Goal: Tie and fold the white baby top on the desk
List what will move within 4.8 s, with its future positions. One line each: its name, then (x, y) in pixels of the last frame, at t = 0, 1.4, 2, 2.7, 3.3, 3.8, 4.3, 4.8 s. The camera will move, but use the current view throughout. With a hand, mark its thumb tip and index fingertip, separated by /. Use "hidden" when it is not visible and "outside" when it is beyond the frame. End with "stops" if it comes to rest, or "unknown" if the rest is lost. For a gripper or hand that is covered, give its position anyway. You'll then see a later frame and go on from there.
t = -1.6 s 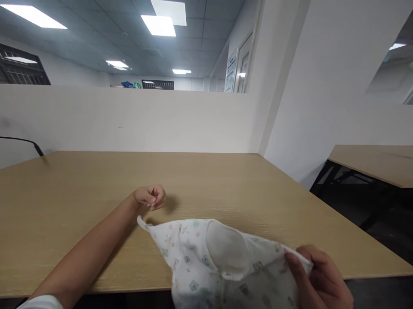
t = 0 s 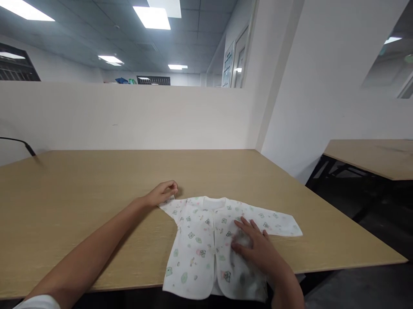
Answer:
white patterned baby top: (215, 243) (209, 225) (199, 218) (191, 216) stops
left hand: (179, 193)/(177, 195) (196, 226)/(202, 206) (193, 211)/(193, 199) (188, 198)/(192, 199) (189, 198)/(190, 201) stops
right hand: (235, 245)/(235, 224) (220, 262)/(217, 247) (213, 202)/(208, 199) (195, 197)/(192, 198) stops

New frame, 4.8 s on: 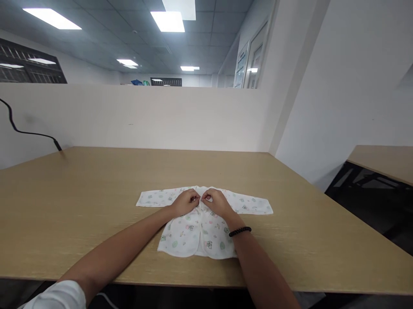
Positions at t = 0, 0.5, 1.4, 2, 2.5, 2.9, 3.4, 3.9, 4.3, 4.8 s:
left hand: (199, 200)/(200, 203) (199, 201)/(199, 202) (197, 202)/(197, 201) (198, 201)/(198, 204) (199, 205)/(201, 197) (200, 209)/(201, 200) (197, 208)/(201, 199) (193, 203)/(196, 203) (198, 208)/(199, 208) (199, 208)/(200, 208)
right hand: (204, 200)/(202, 201) (204, 199)/(203, 200) (205, 198)/(202, 201) (206, 198)/(203, 199) (207, 204)/(202, 198) (206, 205)/(202, 200) (200, 205)/(208, 209) (201, 206)/(203, 205) stops

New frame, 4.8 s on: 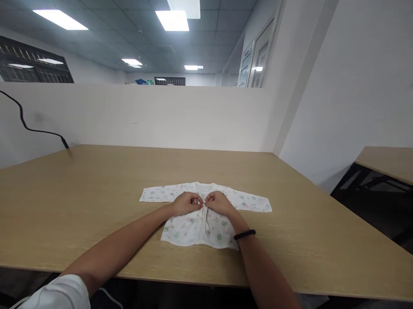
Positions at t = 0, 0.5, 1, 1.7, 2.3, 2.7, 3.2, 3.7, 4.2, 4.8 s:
left hand: (202, 207)/(202, 206) (202, 207)/(201, 208) (201, 205)/(199, 207) (201, 204)/(197, 208) (200, 206)/(198, 208) (201, 206)/(198, 207) (199, 207)/(198, 207) (196, 201)/(199, 197) (193, 208)/(191, 209) (197, 213)/(195, 214)
right hand: (207, 206)/(206, 205) (207, 206)/(205, 206) (209, 205)/(205, 207) (204, 207)/(204, 207) (206, 204)/(205, 205) (206, 206)/(204, 206) (206, 204)/(205, 206) (203, 202)/(201, 195) (201, 215)/(203, 212) (203, 213)/(201, 211)

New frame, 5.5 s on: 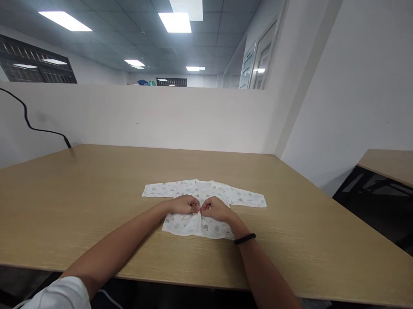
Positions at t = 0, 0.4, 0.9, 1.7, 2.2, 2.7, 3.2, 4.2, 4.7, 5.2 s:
white patterned baby top: (200, 207) (200, 207) (200, 208) (201, 210) (200, 211) (200, 212) (200, 180) (203, 196) (197, 207) (199, 208)
left hand: (199, 213)/(194, 214) (200, 214)/(194, 214) (201, 205)/(204, 194) (204, 213)/(206, 195) (183, 194)/(184, 181) (182, 191)/(183, 188) (184, 179)/(182, 174) (184, 197)/(176, 209) (183, 188)/(178, 186) (185, 194)/(191, 184)
right hand: (203, 214)/(202, 214) (204, 213)/(203, 215) (206, 205)/(203, 204) (210, 200)/(211, 191) (221, 199)/(225, 184) (224, 197)/(222, 194) (219, 185)/(220, 185) (236, 190)/(236, 186) (214, 200)/(222, 190) (221, 188)/(224, 191)

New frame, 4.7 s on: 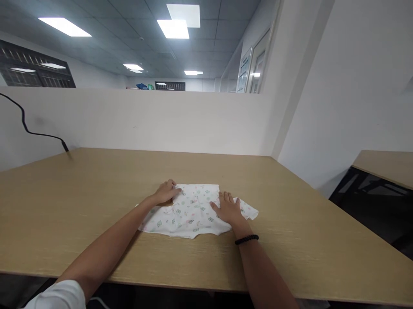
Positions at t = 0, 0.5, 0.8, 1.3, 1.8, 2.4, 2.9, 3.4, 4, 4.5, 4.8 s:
left hand: (181, 191)/(176, 189) (183, 196)/(189, 187) (179, 196)/(188, 182) (193, 207)/(196, 195) (193, 207)/(196, 195) (196, 210)/(197, 197) (168, 195)/(168, 194) (162, 198)/(158, 198) (150, 193)/(157, 186) (159, 181)/(163, 175) (159, 184)/(165, 180)
right hand: (213, 202)/(220, 193) (219, 190)/(222, 193) (222, 198)/(225, 198) (213, 198)/(214, 189) (215, 200)/(218, 198) (232, 195)/(240, 193) (243, 203)/(250, 201) (246, 195)/(247, 197) (254, 187)/(255, 183) (232, 187)/(231, 181) (218, 206)/(216, 200)

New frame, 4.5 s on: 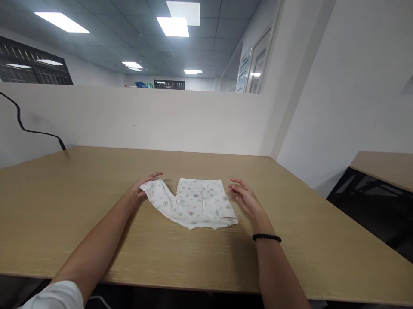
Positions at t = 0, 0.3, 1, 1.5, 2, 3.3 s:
right hand: (232, 187)/(231, 181) (217, 206)/(215, 200) (210, 193)/(209, 194) (199, 207)/(202, 201) (201, 202)/(200, 204) (206, 204)/(211, 193)

